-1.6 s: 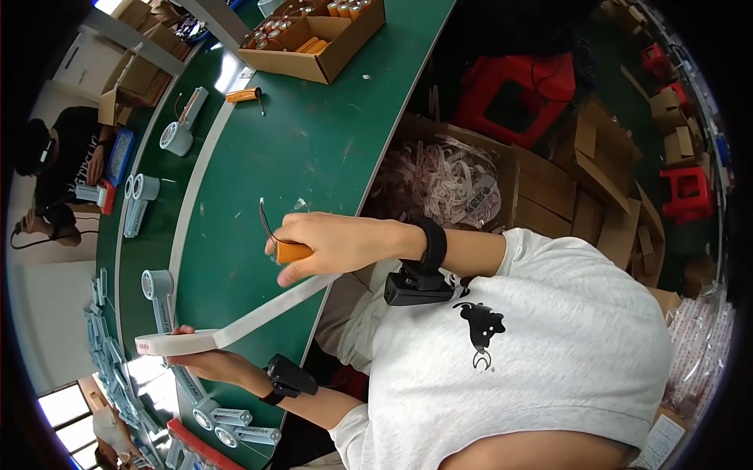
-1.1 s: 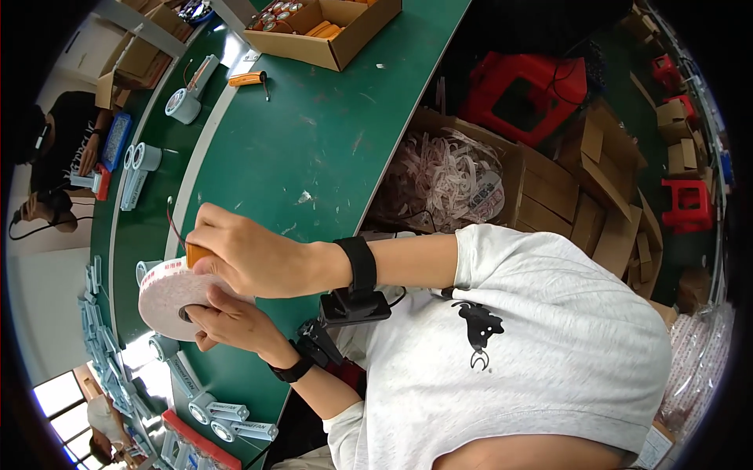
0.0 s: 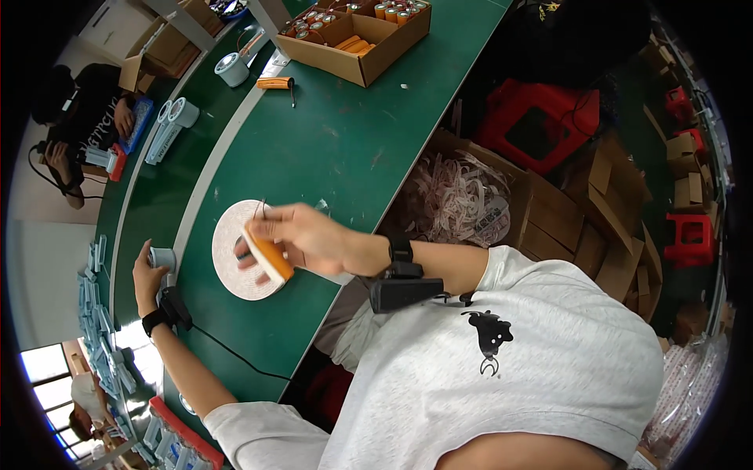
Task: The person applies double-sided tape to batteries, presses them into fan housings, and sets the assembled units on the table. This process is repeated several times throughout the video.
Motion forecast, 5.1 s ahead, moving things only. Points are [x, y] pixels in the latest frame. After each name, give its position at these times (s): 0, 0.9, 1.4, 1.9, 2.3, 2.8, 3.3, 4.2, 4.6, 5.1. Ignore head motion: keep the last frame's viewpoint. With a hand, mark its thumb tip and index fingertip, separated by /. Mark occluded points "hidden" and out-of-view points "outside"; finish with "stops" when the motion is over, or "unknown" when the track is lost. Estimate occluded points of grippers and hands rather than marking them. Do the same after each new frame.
orange battery with wires: [269, 251] [278, 349] [293, 340] [266, 309] [254, 319] [259, 336] [251, 354] [172, 302] [179, 181] [342, 15]
orange battery with wires: [274, 83] [274, 83] [274, 83] [274, 83] [274, 83] [274, 83] [274, 83] [274, 83] [286, 83] [278, 168]
light blue fan housing: [164, 266] [254, 336] [261, 333] [265, 332] [264, 336] [246, 346] [245, 349] [182, 317] [173, 194] [190, 180]
left hand: [166, 267]/[151, 242] [260, 349]/[244, 331] [268, 346]/[259, 335] [265, 341]/[256, 336] [253, 339]/[248, 334] [245, 333]/[238, 322] [236, 332]/[234, 322] [187, 343]/[146, 323] [178, 216]/[154, 206] [279, 282]/[246, 254]
right hand: [253, 226]/[245, 238] [313, 348]/[320, 335] [319, 334]/[325, 320] [271, 322]/[256, 302] [277, 322]/[254, 314] [283, 340]/[273, 332] [282, 328]/[271, 328] [257, 159]/[255, 155] [289, 80]/[273, 80] [273, 199]/[262, 177]

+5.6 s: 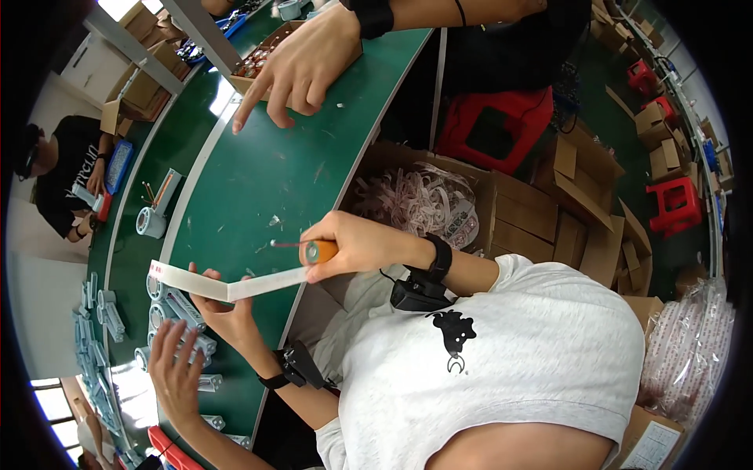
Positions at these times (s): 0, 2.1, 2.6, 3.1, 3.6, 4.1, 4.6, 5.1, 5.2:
roll of white double-sided tape: [191, 281] [249, 217] stops
orange battery with wires: [318, 251] [183, 202] [493, 92] [485, 86] [408, 49] [455, 37] [330, 159] stops
light blue fan housing: hidden [148, 217] [510, 65] [500, 65] [396, 25] stops
pair of light blue fan housings: hidden [130, 322] [382, 42] [349, 25] [374, 25] stops
bunch of light blue fan housings: hidden [149, 285] [149, 285] [149, 285] [149, 285] [149, 285] [149, 285] [154, 268] [162, 278]
left hand: [243, 280]/[203, 264] [137, 320]/[129, 320] [384, 59]/[364, 61] [374, 35]/[353, 36] [198, 215]/[196, 212] [206, 383]/[199, 407] [191, 385]/[163, 392] [182, 301]/[155, 306] [191, 315]/[164, 327]
right hand: [312, 278]/[315, 264] [179, 225]/[156, 194] [477, 79]/[487, 63] [471, 73]/[478, 62] [401, 35]/[401, 17] [430, 38]/[424, 29] [312, 155]/[305, 157] [304, 162]/[299, 164] [305, 161]/[299, 162]

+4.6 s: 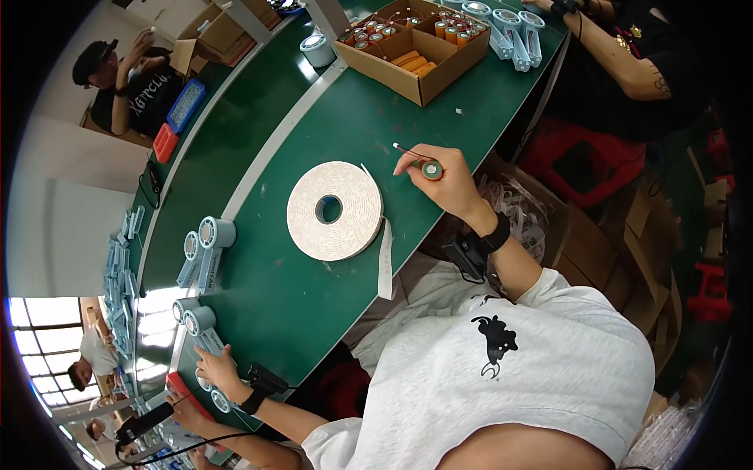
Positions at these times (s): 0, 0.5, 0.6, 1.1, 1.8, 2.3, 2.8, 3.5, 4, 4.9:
orange battery with wires: [432, 170] [427, 172] [431, 170] [431, 173] [435, 169] [531, 197] hidden hidden [449, 85] [471, 72]
bunch of light blue fan housings: [205, 251] [212, 242] [221, 255] [214, 326] [202, 311] [368, 24] outside outside outside hidden
pair of light blue fan housings: hidden [222, 395] [222, 395] [222, 395] [222, 395] hidden hidden hidden hidden [209, 357]
left hand: [224, 348]/[192, 348] [232, 267]/[201, 264] [240, 283]/[207, 288] [237, 351]/[206, 346] [232, 332]/[194, 329] [310, 119]/[255, 60] outside [502, 10]/outside outside [218, 351]/[190, 361]
right hand: [415, 163]/[407, 164] [405, 170]/[399, 171] [407, 169]/[401, 169] [407, 170]/[400, 170] [413, 170]/[408, 172] [512, 192]/[510, 192] [438, 96]/[448, 95] [428, 97]/[438, 93] [446, 82]/[452, 85] [455, 66]/[463, 67]

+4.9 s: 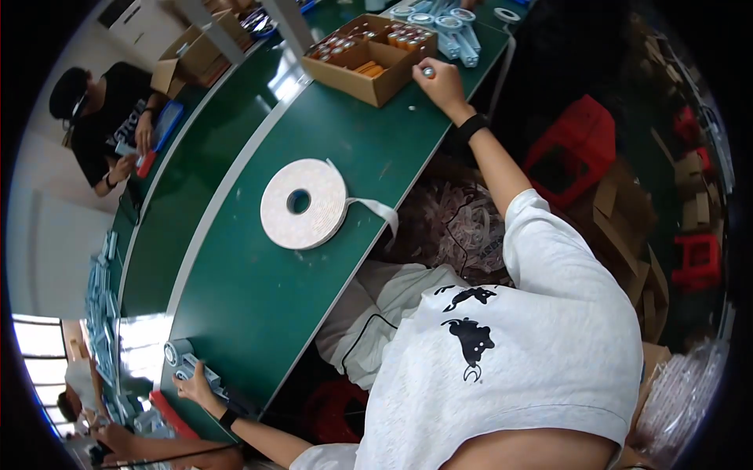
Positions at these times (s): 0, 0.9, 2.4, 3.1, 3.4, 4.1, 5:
roll of white double-sided tape: [304, 203] [302, 201] [258, 302] [229, 305] [231, 313] stops
orange battery with wires: [428, 73] [371, 166] [290, 246] [370, 188] [443, 179] [337, 157] [211, 246]
pair of light blue fan housings: [191, 365] [195, 311] [195, 311] hidden hidden hidden hidden
light blue fan housing: hidden hidden hidden hidden hidden [114, 346] [122, 360]
left hand: [200, 359]/[171, 370] [323, 239]/[296, 205] [310, 305]/[269, 307] [241, 315]/[224, 313] [238, 275]/[224, 259] [170, 363]/[138, 371] [126, 355]/[115, 369]
right hand: [414, 69]/[422, 69] [356, 161]/[354, 159] [280, 223]/[274, 228] [375, 163]/[354, 170] [454, 159]/[424, 155] [342, 131]/[319, 142] [207, 226]/[203, 239]

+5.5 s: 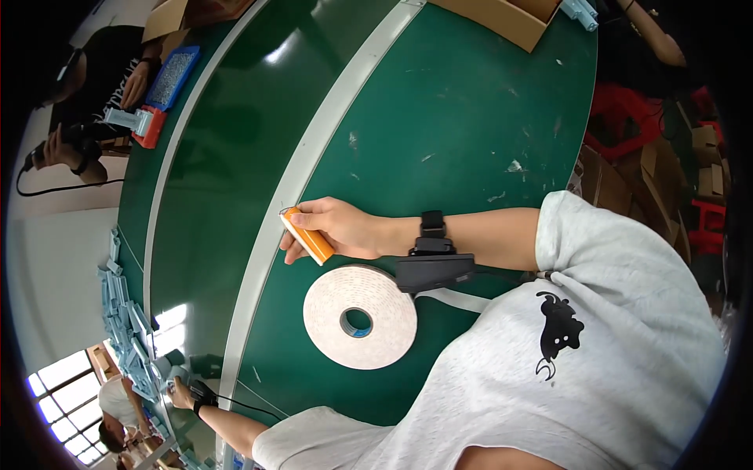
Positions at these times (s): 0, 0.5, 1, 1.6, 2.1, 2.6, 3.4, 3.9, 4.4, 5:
roll of white double-sided tape: [359, 317] [359, 317] [359, 317] [359, 317] [359, 317] [359, 317] [380, 216] [355, 268] [360, 266] [368, 277]
orange battery with wires: [307, 235] [622, 114] [600, 215] [626, 185] [582, 205] [574, 160] [555, 68] [529, 8] stops
orange battery with wires: hidden hidden hidden hidden hidden hidden hidden hidden [482, 7] [448, 1]
light blue fan housing: [175, 378] [445, 239] [534, 192] [568, 192] [567, 205] [583, 153] outside [564, 0] stops
left hand: [172, 378]/[165, 388] [334, 298]/[369, 251] [404, 224]/[419, 203] [444, 201]/[460, 173] [431, 211]/[457, 167] [398, 244]/[355, 196] [415, 266]/[377, 232] [404, 288]/[351, 270] [401, 256]/[346, 264] [401, 293]/[356, 274]
right hand: [290, 216]/[282, 230] [501, 52]/[457, 50] [512, 227]/[504, 217] [512, 191]/[504, 160] [487, 207]/[473, 187] [479, 158]/[456, 147] [317, 48]/[318, 50] outside [496, 7]/outside [473, 27]/[461, 10]

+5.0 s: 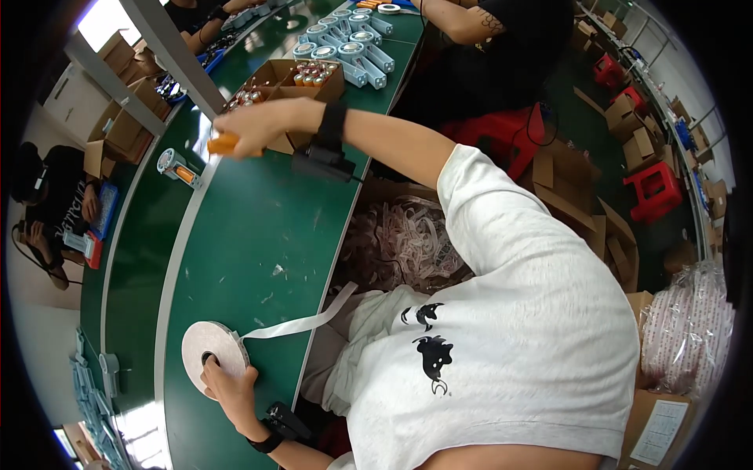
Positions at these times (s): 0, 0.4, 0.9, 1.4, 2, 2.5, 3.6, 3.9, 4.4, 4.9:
roll of white double-sided tape: [214, 358] [210, 337] [154, 382] [192, 343] [191, 339] [194, 344] [206, 378] stops
orange battery with wires: [224, 145] [231, 222] [253, 293] [228, 291] [199, 305] [197, 289] [193, 260] [217, 278] [297, 331] [241, 276]
orange battery with wires: [233, 143] [249, 188] stops
orange battery with wires: [241, 149] [267, 203] stops
light blue fan housing: [109, 372] [109, 372] [109, 372] [109, 372] [109, 372] [109, 372] [109, 271] [189, 278] [250, 297] [254, 293]
left hand: [245, 370]/[212, 357] [242, 361]/[207, 348] [153, 391]/[145, 372] [220, 336]/[198, 343] [219, 329]/[203, 340] [205, 329]/[204, 347] [118, 276]/[111, 253] [168, 274]/[151, 271] [241, 315]/[235, 299] [241, 305]/[236, 298]
right hand: [242, 158]/[241, 143] [223, 254]/[225, 232] [245, 317]/[258, 305] [224, 304]/[218, 301] [200, 313]/[200, 301] [184, 275]/[185, 284] [186, 238]/[186, 251] [217, 284]/[209, 284] [314, 318]/[303, 317] [244, 293]/[237, 283]

